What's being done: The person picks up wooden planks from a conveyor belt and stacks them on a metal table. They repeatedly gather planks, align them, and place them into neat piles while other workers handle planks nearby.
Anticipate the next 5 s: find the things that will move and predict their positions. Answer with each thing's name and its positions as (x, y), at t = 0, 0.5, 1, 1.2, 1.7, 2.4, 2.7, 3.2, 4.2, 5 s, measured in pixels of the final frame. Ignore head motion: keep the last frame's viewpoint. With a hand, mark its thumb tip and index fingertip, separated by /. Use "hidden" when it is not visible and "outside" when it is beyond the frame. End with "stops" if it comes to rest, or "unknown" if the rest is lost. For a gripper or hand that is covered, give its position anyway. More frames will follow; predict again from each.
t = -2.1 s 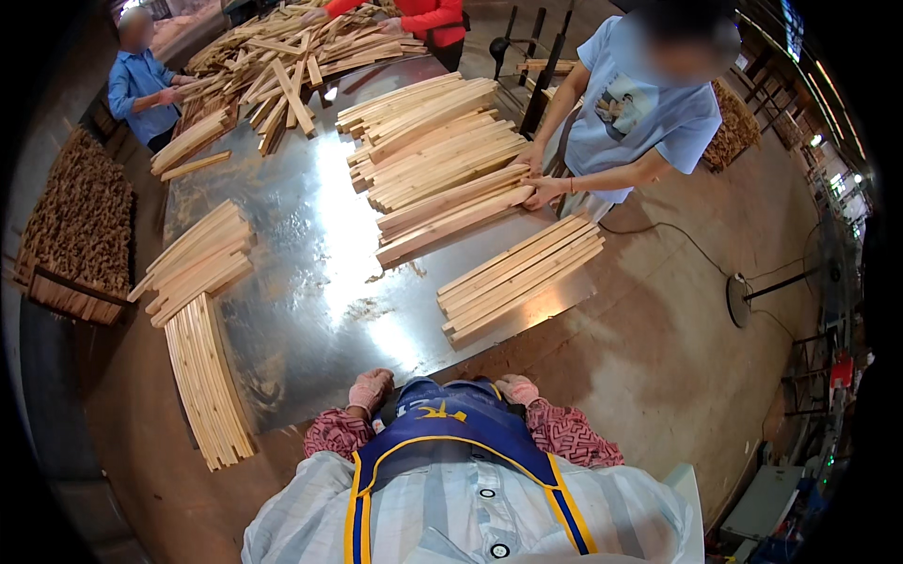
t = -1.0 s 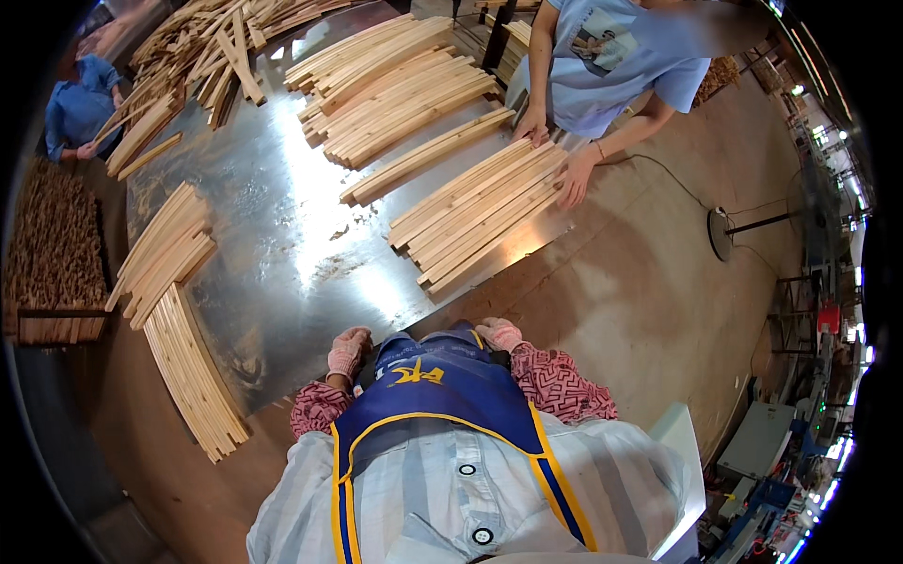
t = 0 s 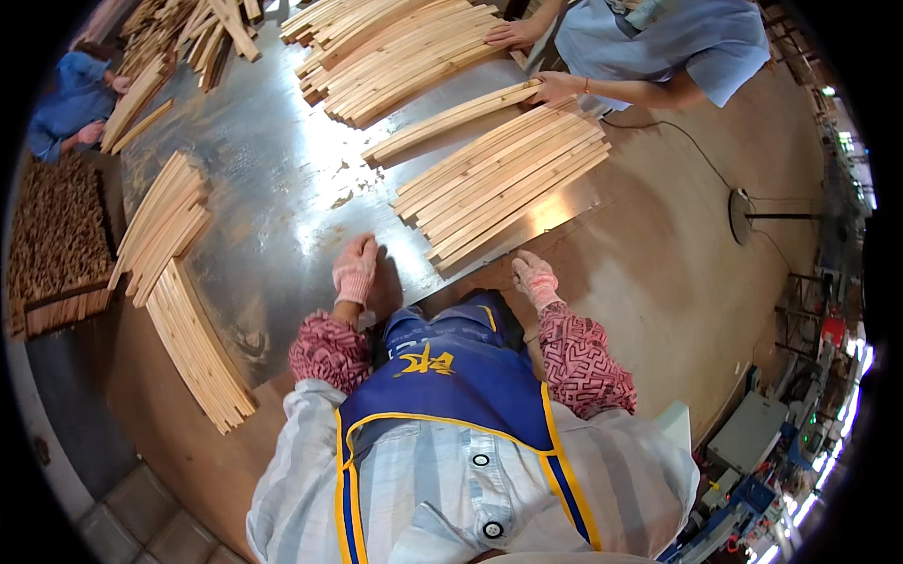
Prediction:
narrow pale wooden plank: (473, 148) (482, 139) (484, 141) (490, 133) (466, 125) (231, 344) (204, 325) (198, 319) stops
long yellowish wooden plank: hidden hidden hidden hidden hidden hidden hidden hidden (208, 49) (225, 111)
left hand: (373, 242)/(371, 240) (416, 181)/(416, 183) (425, 177)/(416, 173) (428, 177)/(415, 172) (384, 177)/(372, 175) (290, 404)/(285, 411) (256, 391)/(232, 391) (254, 375)/(226, 369) (285, 278)/(260, 273) (274, 274)/(255, 270)
right hand: (515, 266)/(515, 256) (501, 328)/(503, 323) (498, 323)/(500, 318) (504, 329)/(504, 325) (512, 311)/(509, 302) (484, 285)/(489, 286) (465, 304)/(473, 299) (452, 322)/(463, 312) (256, 117)/(262, 112) (255, 198)/(258, 199)

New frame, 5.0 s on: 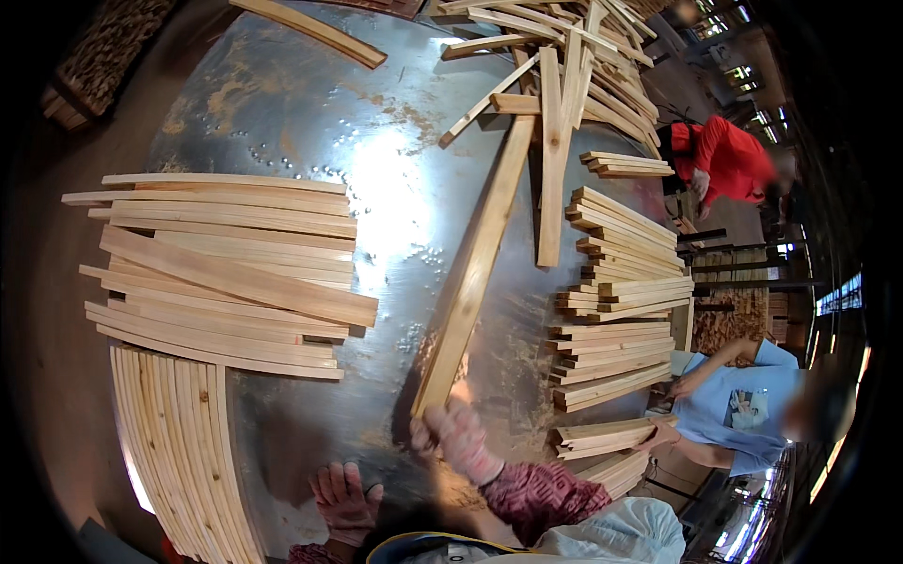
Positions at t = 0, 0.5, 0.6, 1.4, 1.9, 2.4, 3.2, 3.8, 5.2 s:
long yellowish wooden plank: (480, 261) (434, 317) (429, 330) (275, 77) (275, 77) (275, 77) hidden hidden hidden
wooden plank with dark knot: (550, 155) (550, 155) (550, 155) (550, 155) (523, 206) (481, 222) (457, 391) (423, 395) (434, 365)
flat pale wooden plank: hidden hidden hidden (582, 97) (582, 97) (560, 142) (556, 410) (217, 303) hidden
wide tan wooden plank: (237, 275) (237, 275) (237, 275) (237, 275) (237, 275) (237, 275) (237, 275) hidden (188, 291)
left hand: (382, 490)/(352, 469) (373, 488)/(349, 465) (376, 487)/(352, 462) (376, 483)/(352, 461) (434, 370)/(417, 336) (385, 330)/(427, 341) (407, 472)/(403, 451) (381, 487)/(378, 459) (392, 482)/(391, 465)
right hand: (426, 416)/(425, 415) (396, 508)/(385, 505) (394, 528)/(385, 523) (426, 172)/(445, 152) (501, 275)/(504, 255) (514, 198)/(523, 196) (491, 440)/(484, 431) (319, 294)/(342, 269) (297, 330)/(304, 297)

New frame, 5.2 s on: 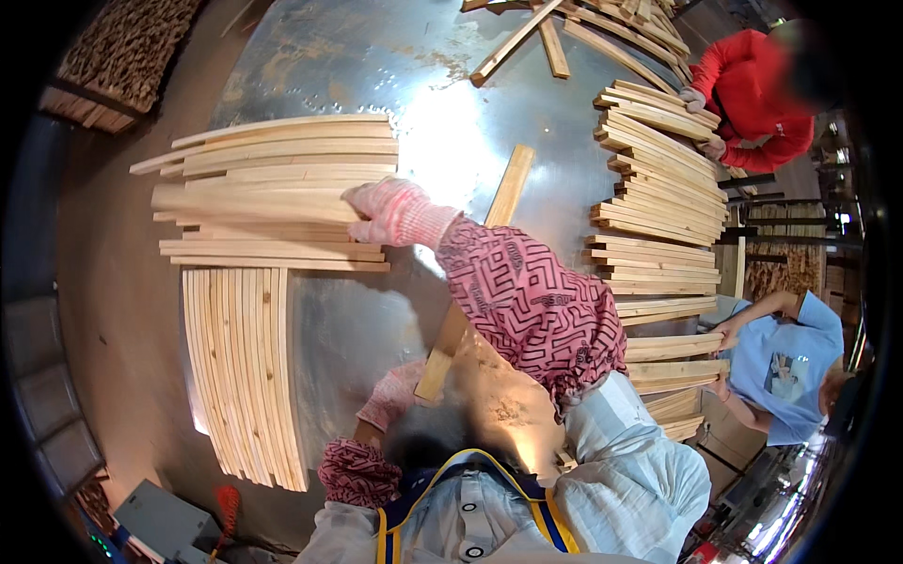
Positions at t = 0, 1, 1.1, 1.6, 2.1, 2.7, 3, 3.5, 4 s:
wooden plank with dark knot: (477, 268) (474, 264) (501, 311) (464, 408) (472, 391) (472, 430) (459, 460) (471, 457) (505, 400)
wide tan wooden plank: (261, 204) (275, 228) (275, 228) hidden hidden hidden hidden hidden hidden
slightly curved wooden plank: (515, 41) (544, 74) (598, 112) (613, 228) (487, 368) (494, 406) (505, 431) (517, 438) (600, 411)
left hand: (436, 389)/(438, 374) (403, 397)/(423, 382) (408, 424)/(427, 413) (376, 480)/(392, 469) (453, 444)/(457, 435) (450, 463)/(446, 438) (412, 475)/(425, 446) (434, 477)/(447, 454) (441, 457)/(436, 422)
right hand: (353, 227)/(360, 204) (535, 127)/(530, 117) (602, 183)/(585, 166) (595, 299)/(598, 285) (469, 438)/(470, 415) (464, 457)/(456, 440) (485, 467)/(470, 455) (475, 475)/(469, 457) (513, 460)/(505, 456)

